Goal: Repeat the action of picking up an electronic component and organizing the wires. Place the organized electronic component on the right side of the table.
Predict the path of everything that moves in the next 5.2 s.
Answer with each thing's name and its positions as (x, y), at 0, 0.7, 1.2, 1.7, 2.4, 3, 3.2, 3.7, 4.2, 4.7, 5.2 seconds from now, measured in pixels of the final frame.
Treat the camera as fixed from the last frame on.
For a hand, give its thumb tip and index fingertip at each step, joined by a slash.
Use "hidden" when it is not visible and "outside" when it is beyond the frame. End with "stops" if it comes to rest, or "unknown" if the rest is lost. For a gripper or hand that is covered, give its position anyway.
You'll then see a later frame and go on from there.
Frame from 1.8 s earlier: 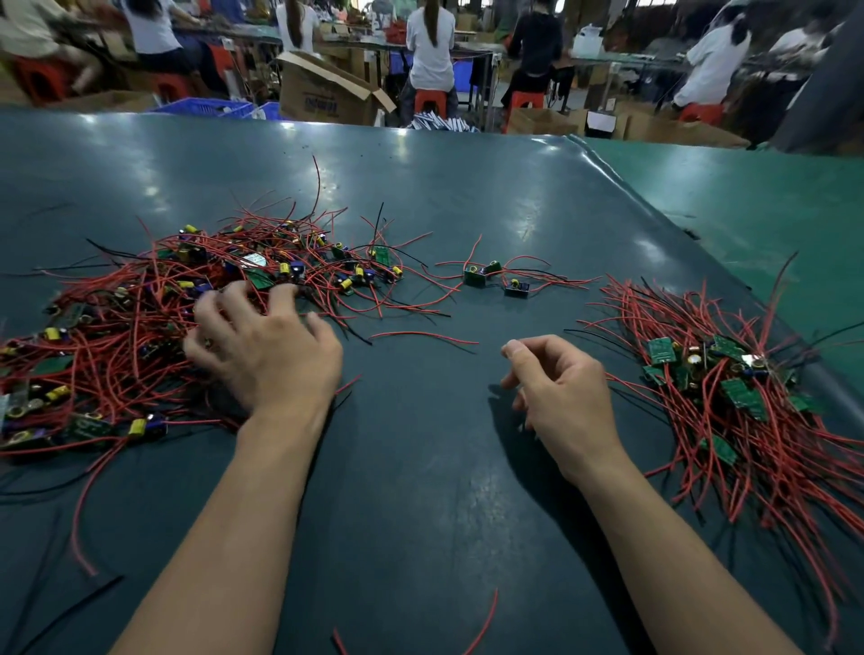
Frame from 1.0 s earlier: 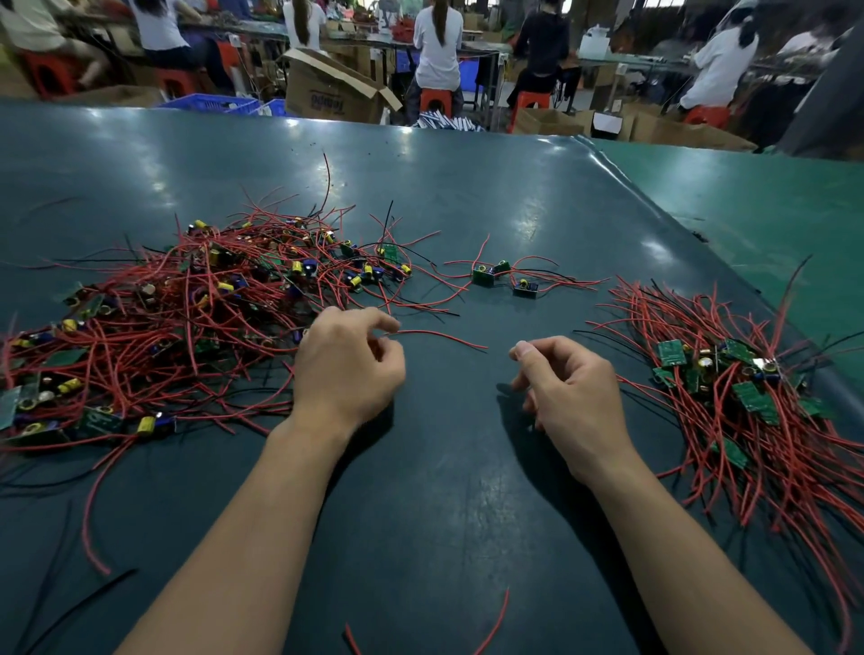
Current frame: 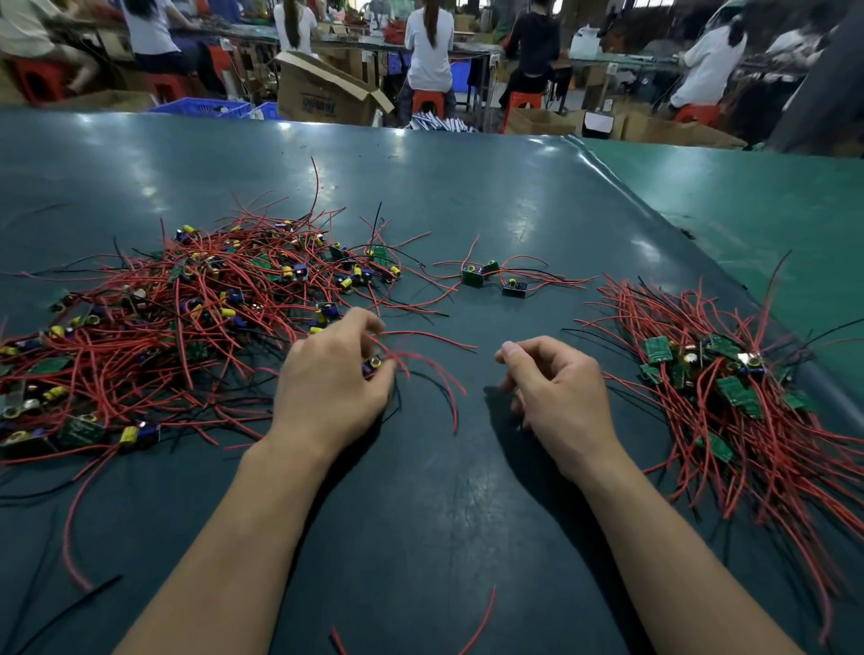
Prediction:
small circuit board with red and black wires: (371, 365) (457, 338) (523, 317) (416, 300) (475, 343) (474, 344) (481, 349) (470, 342) (474, 339) (466, 336) (471, 350)
left hand: (392, 357)/(387, 329) (469, 347)/(479, 337) (500, 357)/(486, 384) (427, 310)/(423, 296) (488, 348)/(467, 338) (481, 351)/(472, 347) (484, 357)/(488, 350) (480, 347)/(467, 333) (479, 345)/(475, 334) (471, 341)/(468, 330) (484, 353)/(469, 347)
right hand: (505, 345)/(500, 365) (491, 341)/(473, 341) (556, 328)/(549, 308) (570, 310)/(539, 307) (513, 326)/(511, 332) (535, 327)/(526, 312) (539, 328)/(535, 314) (513, 335)/(510, 317) (519, 340)/(527, 325) (496, 348)/(483, 340) (536, 320)/(528, 326)

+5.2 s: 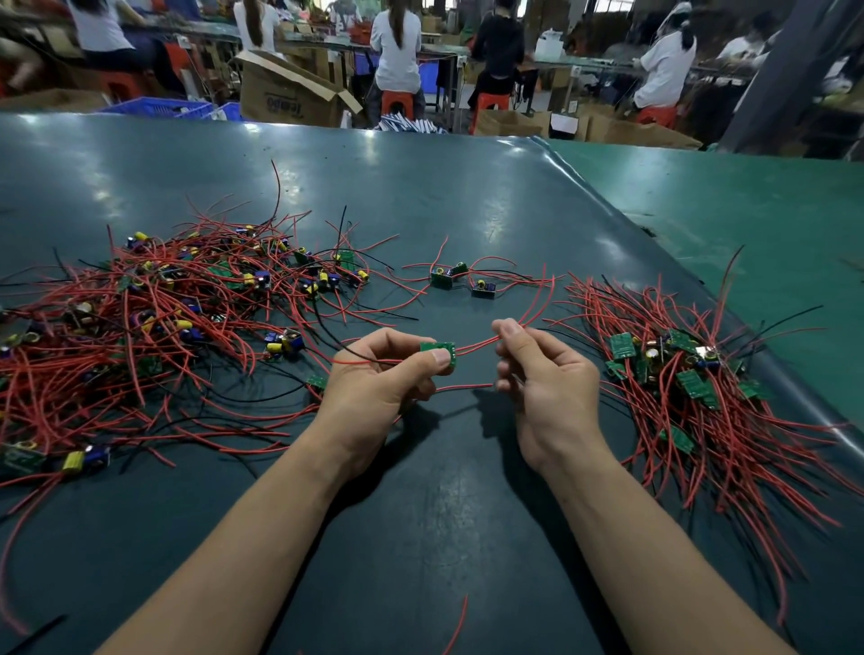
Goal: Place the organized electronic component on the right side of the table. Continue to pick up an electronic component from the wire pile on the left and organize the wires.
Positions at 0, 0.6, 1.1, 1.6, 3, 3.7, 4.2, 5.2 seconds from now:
small circuit board with red and black wires: (437, 354) (440, 357) (443, 358) (425, 342) (381, 310) (439, 370) (459, 365) (447, 376)
left hand: (449, 357)/(435, 351) (452, 364)/(441, 359) (449, 363)/(441, 358) (436, 345)/(427, 341) (395, 306)/(387, 311) (482, 372)/(459, 372) (483, 371)/(484, 399) (455, 393)/(429, 410)
right hand: (501, 322)/(494, 328) (528, 325)/(530, 321) (557, 317)/(556, 314) (566, 304)/(543, 322) (483, 342)/(489, 322) (463, 341)/(443, 346) (460, 359)/(457, 361) (501, 331)/(504, 316)

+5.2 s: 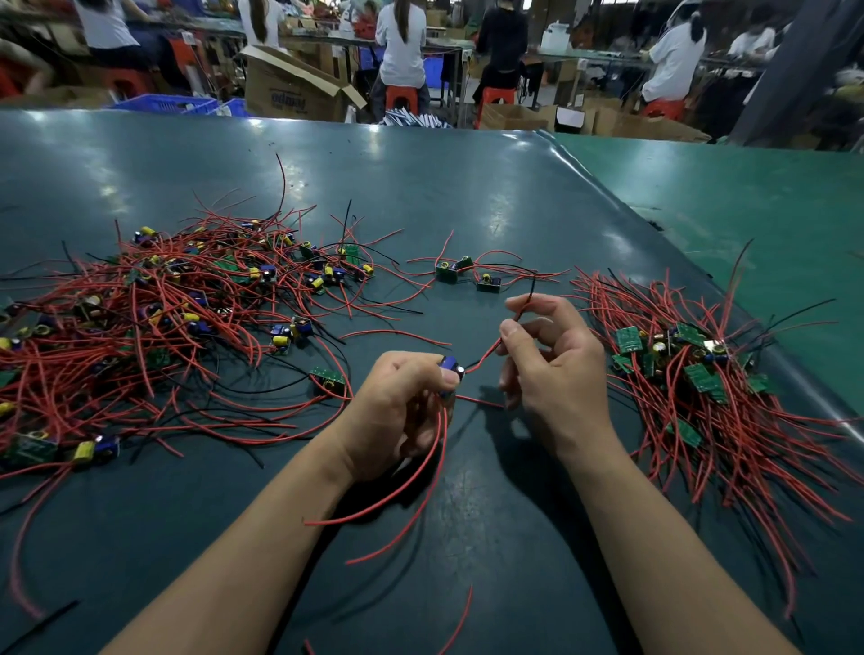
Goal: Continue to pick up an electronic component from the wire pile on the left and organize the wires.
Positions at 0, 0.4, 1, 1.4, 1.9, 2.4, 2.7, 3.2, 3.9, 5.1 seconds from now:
small circuit board with red and black wires: (451, 369) (453, 404) (452, 404) (435, 386) (450, 363) (559, 304) (694, 335) stops
small circuit board with red and black wires: (302, 327) (302, 327) (302, 327) (302, 327) (302, 327) (302, 327) (302, 327) (305, 332) (308, 338) (461, 350)
left hand: (459, 385)/(433, 402) (478, 369)/(475, 387) (479, 374)/(488, 403) (457, 354)/(468, 373) (452, 339)/(479, 331) (445, 338)/(466, 359) (418, 330)/(437, 332) (324, 305)/(316, 298) (312, 340)/(310, 324) (478, 354)/(438, 335)
right hand: (505, 324)/(509, 309) (506, 322)/(508, 315) (523, 311)/(529, 330) (585, 302)/(576, 322) (437, 370)/(440, 404) (546, 301)/(537, 328) (622, 313)/(593, 331) (540, 310)/(518, 328) (521, 318)/(502, 343) (491, 346)/(498, 337)

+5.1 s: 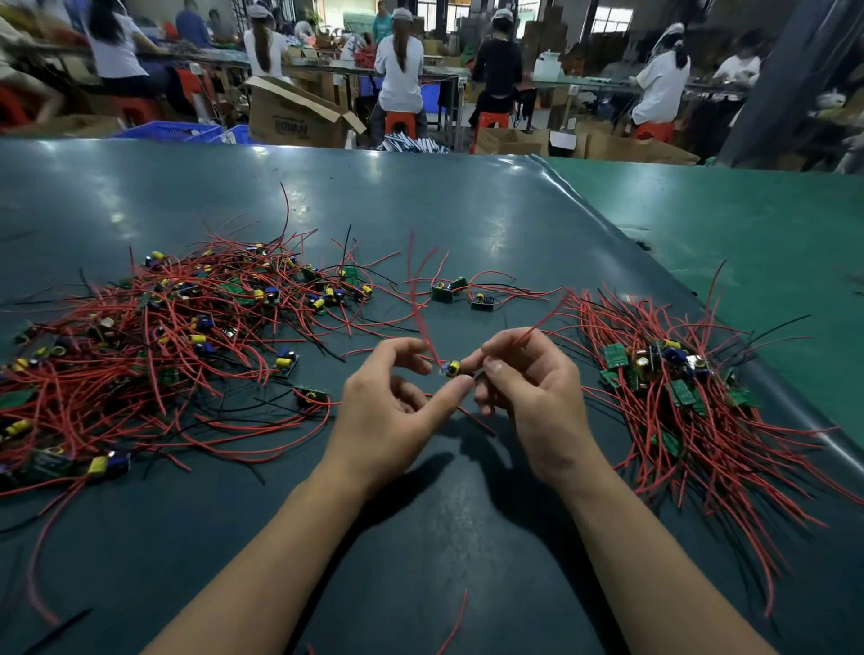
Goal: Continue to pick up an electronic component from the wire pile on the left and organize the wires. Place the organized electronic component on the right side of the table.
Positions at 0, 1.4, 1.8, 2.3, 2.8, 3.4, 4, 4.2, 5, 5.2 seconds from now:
small circuit board with red and black wires: (454, 367) (442, 370) (445, 365) (436, 355) (435, 360) (340, 339) (439, 375) (441, 375) (431, 374) (447, 384)
left hand: (470, 371)/(433, 354) (448, 381)/(432, 374) (448, 383)/(431, 373) (445, 369)/(426, 363) (442, 373)/(424, 367) (368, 316)/(347, 314) (463, 380)/(447, 366) (462, 378)/(447, 367) (452, 375)/(437, 367) (466, 388)/(453, 372)
right hand: (483, 363)/(489, 355) (540, 334)/(538, 314) (553, 339)/(557, 330) (501, 328)/(490, 340) (556, 323)/(537, 336) (546, 322)/(521, 340) (489, 340)/(484, 350) (527, 328)/(521, 344) (500, 345)/(479, 359) (481, 356)/(460, 375)

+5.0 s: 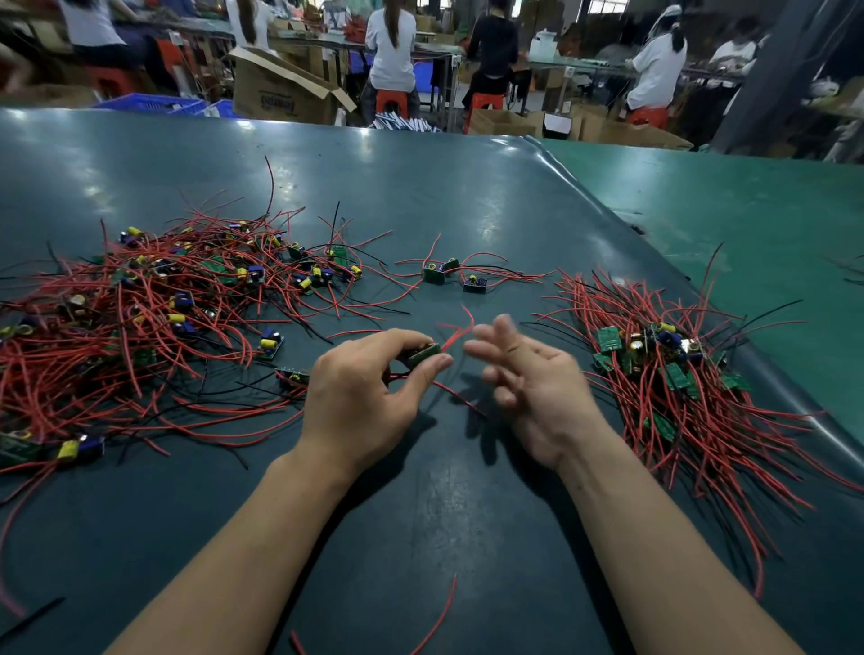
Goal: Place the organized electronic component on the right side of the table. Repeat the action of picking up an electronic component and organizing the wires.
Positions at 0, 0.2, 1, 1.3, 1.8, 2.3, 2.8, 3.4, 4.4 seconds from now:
small circuit board with red and black wires: (423, 354) (439, 365) (436, 364) (434, 366) (434, 350) (431, 362) (638, 305) hidden hidden
small circuit board with red wires: (270, 343) (270, 343) (270, 343) (270, 343) (270, 343) (270, 343) (277, 340) (284, 338) (442, 352)
left hand: (444, 355)/(429, 348) (459, 369)/(446, 353) (457, 366)/(443, 353) (455, 367)/(441, 358) (428, 350)/(444, 321) (418, 337)/(421, 345) (334, 294)/(331, 307) (292, 343)/(274, 327) (421, 363)/(444, 326)
right hand: (494, 326)/(472, 340) (475, 337)/(453, 357) (551, 309)/(551, 315) (561, 315)/(560, 304) (426, 365)/(416, 368) (413, 371)/(429, 383) (611, 281)/(612, 300) (608, 325)/(557, 318) (449, 344)/(436, 341)

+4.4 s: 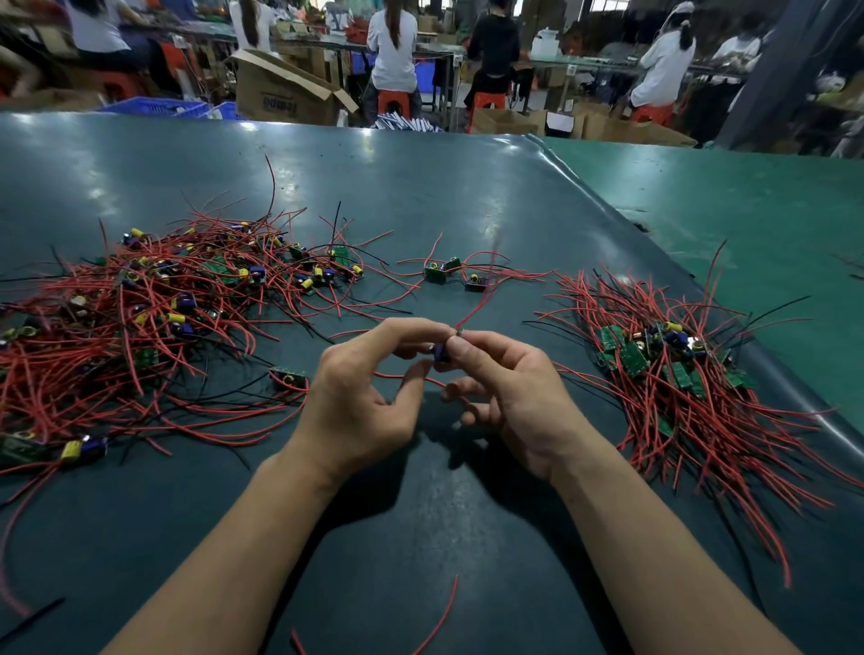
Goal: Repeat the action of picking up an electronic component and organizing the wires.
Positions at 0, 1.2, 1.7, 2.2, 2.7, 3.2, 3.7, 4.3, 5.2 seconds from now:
small circuit board with red wires: (443, 351) (456, 273) stops
small circuit board with red and black wires: (288, 380) (316, 340) (421, 327) (424, 332) (416, 338) (422, 349) (432, 335) (435, 347) (430, 357)
left hand: (422, 363)/(445, 326) (334, 345)/(323, 314) (427, 343)/(413, 313) (408, 327)/(413, 337) (418, 350)/(416, 332) (405, 341)/(405, 339) (427, 348)/(410, 331) (429, 359)/(428, 342) (438, 362)/(442, 350)
right hand: (450, 344)/(436, 341) (464, 281)/(452, 276) (420, 371)/(412, 315) (424, 348)/(422, 311) (422, 353)/(452, 311) (444, 339)/(485, 278) (462, 325)/(468, 310) (472, 316)/(452, 316) (456, 328)/(448, 334)

